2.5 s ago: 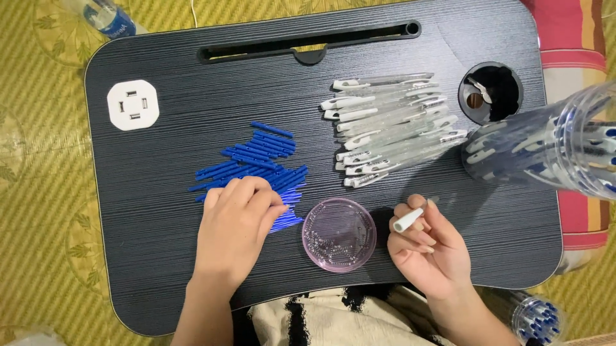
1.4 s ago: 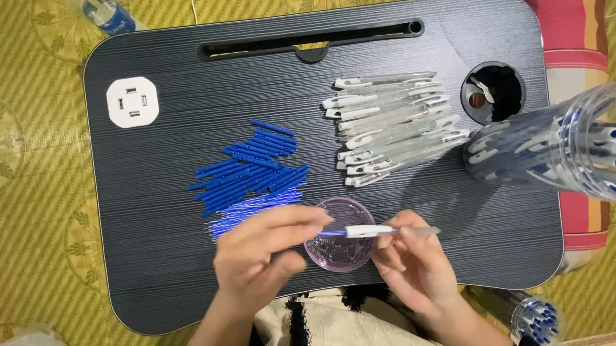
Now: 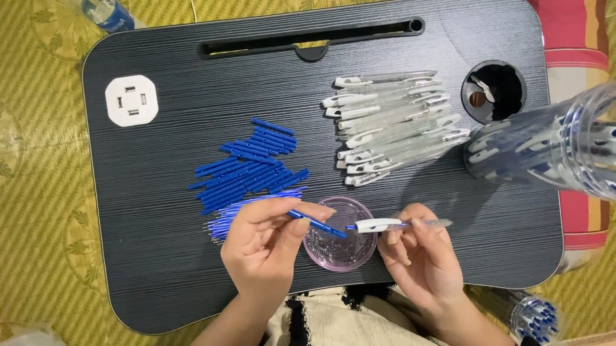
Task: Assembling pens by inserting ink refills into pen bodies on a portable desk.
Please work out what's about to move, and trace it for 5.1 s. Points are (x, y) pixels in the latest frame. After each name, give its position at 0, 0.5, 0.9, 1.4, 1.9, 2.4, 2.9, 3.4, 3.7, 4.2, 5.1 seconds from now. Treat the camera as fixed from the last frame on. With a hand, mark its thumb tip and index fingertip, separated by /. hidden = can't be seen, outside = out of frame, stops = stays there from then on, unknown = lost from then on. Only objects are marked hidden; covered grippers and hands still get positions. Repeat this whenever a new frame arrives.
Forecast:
clear pen barrel with white clip: (400, 225) (402, 229) (403, 232) (400, 261) (400, 248) (414, 249) hidden hidden hidden hidden hidden
thin blue ink refill: (395, 226) (404, 229) (406, 232) (404, 263) (411, 250) (422, 251) hidden hidden hidden hidden hidden
blue plastic pen plunger: (318, 224) (326, 223) (337, 234) (335, 235) (354, 242) (364, 240) hidden hidden hidden hidden hidden
clear pen barrel with white clip: hidden hidden hidden hidden hidden hidden hidden hidden hidden (398, 195) (401, 229)
left hand: (305, 225)/(291, 202) (314, 224)/(300, 209) (330, 240)/(313, 234) (307, 225)/(305, 225) (341, 249)/(337, 237) (328, 239)/(324, 231) (323, 241)/(325, 234) (315, 234)/(316, 228) (314, 235)/(315, 228) (335, 238)/(338, 230) (343, 244)/(345, 239)
right hand: (417, 223)/(405, 221) (415, 228)/(404, 225) (415, 231)/(406, 232) (392, 271)/(401, 263) (411, 254)/(400, 244) (465, 272)/(475, 259) unknown

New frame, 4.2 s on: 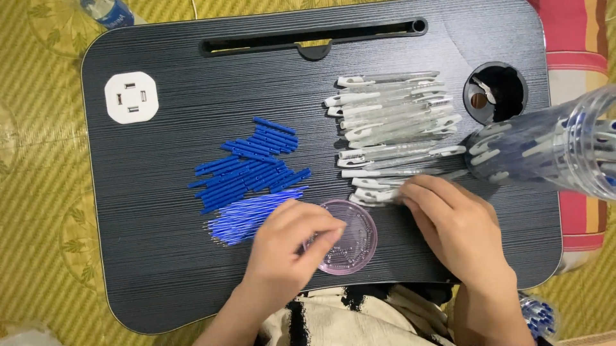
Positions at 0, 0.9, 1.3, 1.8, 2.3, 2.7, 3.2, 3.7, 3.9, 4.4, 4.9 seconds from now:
clear pen barrel with white clip: (399, 195) (403, 230) (402, 228) (386, 233) (438, 249) (445, 244) (384, 241) (382, 246) (413, 241) (420, 238) (418, 238)
thin blue ink refill: hidden hidden hidden hidden hidden hidden (292, 238) (348, 248) (408, 239) (412, 235) (411, 235)
left hand: (336, 238)/(340, 231) (344, 244)/(347, 239) (342, 246)/(343, 241) (350, 252)/(353, 243) (305, 221)/(303, 204) (287, 211)/(286, 203) (276, 244)/(254, 232) (344, 272)/(328, 224) (304, 224)/(294, 198) (257, 197)/(250, 188) (274, 195)/(267, 182)
right hand: (410, 202)/(405, 186) (394, 232)/(392, 223) (395, 229)/(392, 220) (384, 244)/(373, 222) (417, 251)/(434, 240) (426, 249)/(447, 238) (371, 248)/(378, 235) (367, 255)/(374, 239) (398, 249)/(414, 240) (408, 244)/(427, 233) (406, 241)/(419, 234)

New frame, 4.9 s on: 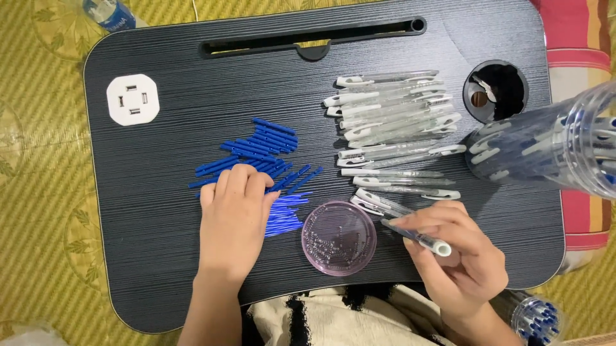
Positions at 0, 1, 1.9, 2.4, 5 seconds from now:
clear pen barrel with white clip: (419, 237) (395, 223) (380, 265) (377, 267) hidden
blue plastic pen plunger: hidden (339, 217) (350, 268) (354, 265) hidden
left hand: (274, 195)/(267, 182) (312, 243)/(326, 216) (356, 276)/(349, 268) (358, 273)/(346, 270) unknown
right hand: (407, 241)/(420, 233) (382, 231)/(380, 212) (371, 276)/(358, 255) (371, 268)/(369, 253) (561, 189)/(595, 122)

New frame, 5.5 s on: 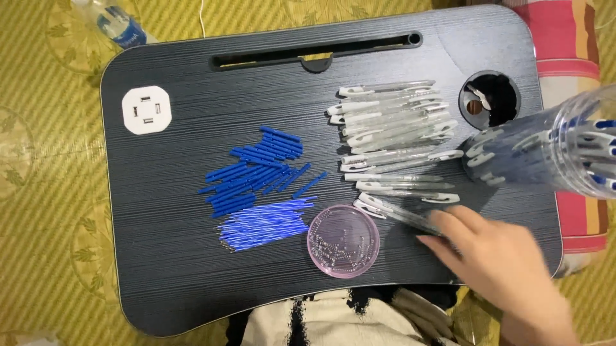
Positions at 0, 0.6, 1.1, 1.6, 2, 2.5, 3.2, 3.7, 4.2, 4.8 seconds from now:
clear pen barrel with white clip: (404, 212) (409, 205) (418, 225) (385, 240) (417, 241) (414, 238) (379, 235) (396, 243) (402, 242) (379, 239)
blue plastic pen plunger: (309, 185) (309, 185) (309, 185) (309, 185) (309, 185) (309, 185) (309, 185) (309, 185) (331, 160) (327, 196)
right hand: (432, 235)/(440, 215) (418, 212)/(417, 201) (420, 232)/(417, 217) (392, 246)/(386, 226) (403, 241)/(405, 226) (401, 238)/(403, 225) (387, 240)/(374, 218) (388, 237)/(389, 220) (392, 236)/(391, 222) (380, 244)/(373, 221)

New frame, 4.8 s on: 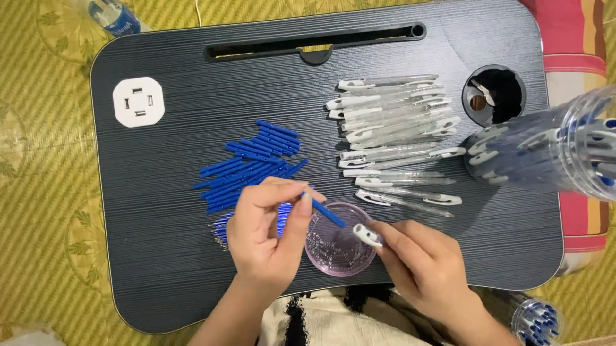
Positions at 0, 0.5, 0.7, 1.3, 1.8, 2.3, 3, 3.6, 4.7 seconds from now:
clear pen barrel with white clip: (379, 242) (378, 242) (378, 243) (382, 245) (392, 237) (384, 248) (382, 269) (374, 273) (371, 269)
thin blue ink refill: hidden hidden hidden hidden hidden hidden (388, 274) (377, 275) (372, 270)
blue plastic pen plunger: (323, 210) (340, 218) (346, 223) (308, 210) (342, 221) (339, 232) (332, 240) (328, 238) (343, 245)
left hand: (311, 203)/(299, 190) (335, 220)/(313, 207) (344, 226)/(317, 212) (322, 221)/(323, 207) (327, 222)/(326, 222) (328, 231)/(326, 231) (330, 227)/(343, 201) (328, 220)/(345, 192) (334, 232)/(323, 235)
right hand: (380, 247)/(373, 224) (378, 247)/(368, 226) (376, 248)/(368, 228) (379, 248)/(372, 227) (390, 242)/(375, 214) (384, 259)/(364, 239) (388, 255)/(368, 282) (376, 269)/(349, 275) (366, 277)/(351, 259)

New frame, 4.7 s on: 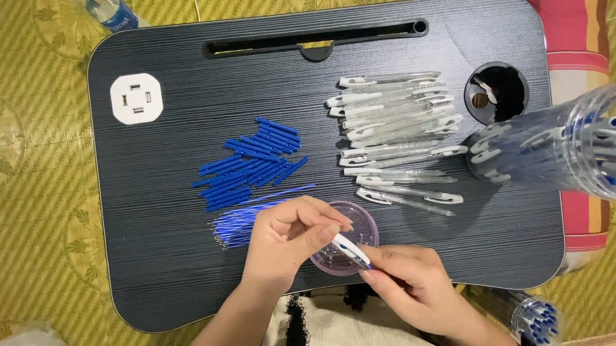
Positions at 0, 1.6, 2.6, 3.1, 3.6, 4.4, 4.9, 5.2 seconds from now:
clear pen barrel with white clip: (405, 203) (405, 203) (405, 203) (405, 203) (405, 203) (422, 213) (414, 217) (415, 230)
left hand: (334, 232)/(323, 235) (304, 236)/(305, 227) (295, 231)/(295, 223) (293, 230)/(294, 222) (292, 227)/(292, 218) (360, 249)/(355, 239) (366, 256)/(357, 255) (363, 258)/(355, 255)

